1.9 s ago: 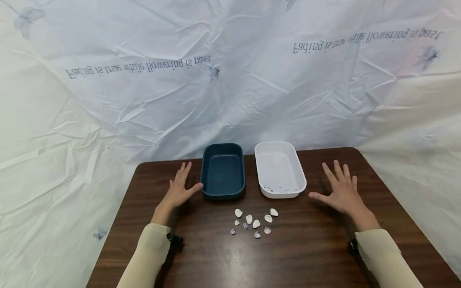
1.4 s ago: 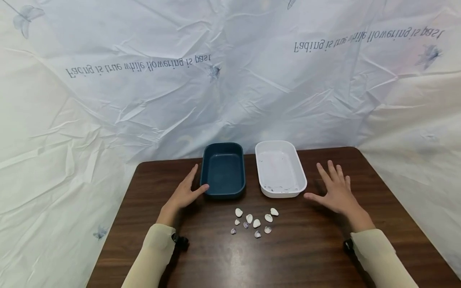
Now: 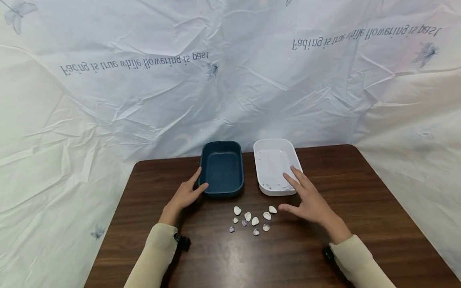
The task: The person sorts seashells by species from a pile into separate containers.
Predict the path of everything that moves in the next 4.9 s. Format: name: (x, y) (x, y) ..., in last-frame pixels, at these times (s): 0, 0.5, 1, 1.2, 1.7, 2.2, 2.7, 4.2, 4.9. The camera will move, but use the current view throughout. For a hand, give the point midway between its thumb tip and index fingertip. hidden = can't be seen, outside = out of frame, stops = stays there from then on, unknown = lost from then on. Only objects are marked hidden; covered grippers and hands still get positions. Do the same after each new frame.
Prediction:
white seashell: (272, 210) (272, 210) (272, 210) (272, 210) (272, 210) (272, 210) (271, 209) (250, 188) (242, 174)
right hand: (284, 193) (276, 202) (276, 211) (275, 211) (274, 213) (273, 213) (271, 213) (248, 190) (242, 176)

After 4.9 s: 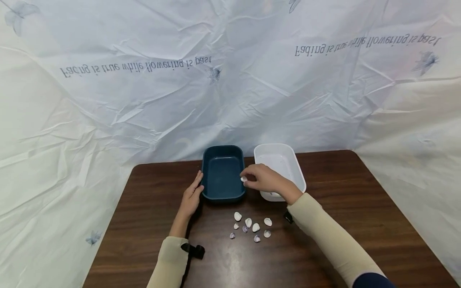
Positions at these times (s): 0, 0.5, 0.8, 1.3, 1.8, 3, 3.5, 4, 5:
white seashell: (243, 179) (236, 175) (232, 174) stops
right hand: (243, 181) (235, 178) (230, 177) (227, 177) (226, 178) (225, 178) (233, 166) (250, 174) (266, 218)

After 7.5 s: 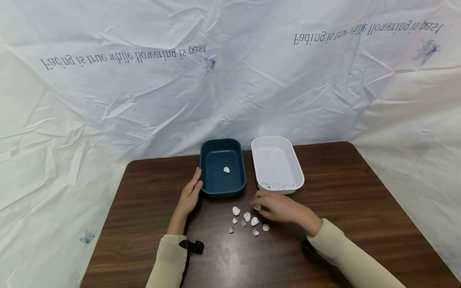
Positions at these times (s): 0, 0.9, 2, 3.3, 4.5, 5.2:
white seashell: (257, 207) (250, 199) (241, 183) (223, 171) (217, 171) (219, 173)
right hand: (257, 211) (249, 204) (239, 188) (220, 174) stops

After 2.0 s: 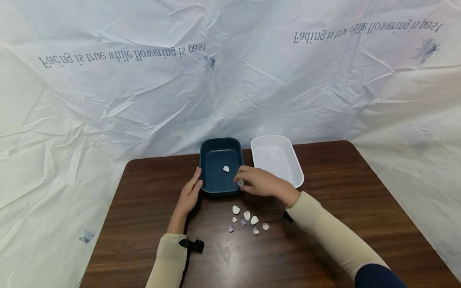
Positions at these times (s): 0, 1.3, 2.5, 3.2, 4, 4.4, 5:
white seashell: (241, 182) (223, 170) (217, 171) stops
right hand: (238, 187) (220, 173) (216, 173) (218, 171) (222, 181) (229, 195) (236, 209)

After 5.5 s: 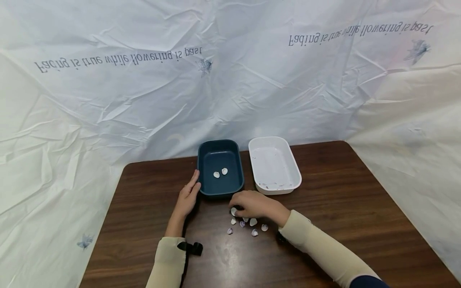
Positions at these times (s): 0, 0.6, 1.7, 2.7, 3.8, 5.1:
white seashell: (233, 211) (235, 212) (234, 211) (230, 209) (230, 184) (216, 174)
right hand: (232, 214) (234, 217) (233, 217) (230, 213) (228, 188) (215, 177)

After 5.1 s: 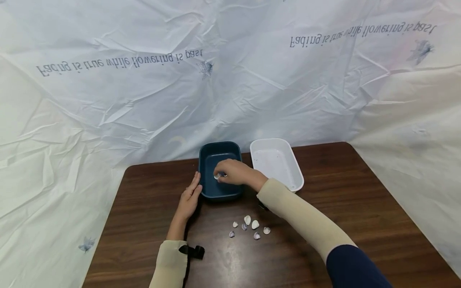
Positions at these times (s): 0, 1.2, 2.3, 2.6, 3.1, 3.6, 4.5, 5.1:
right hand: (216, 179) (212, 179) (210, 183) (210, 181) (216, 178) (221, 183) (232, 197) (239, 206)

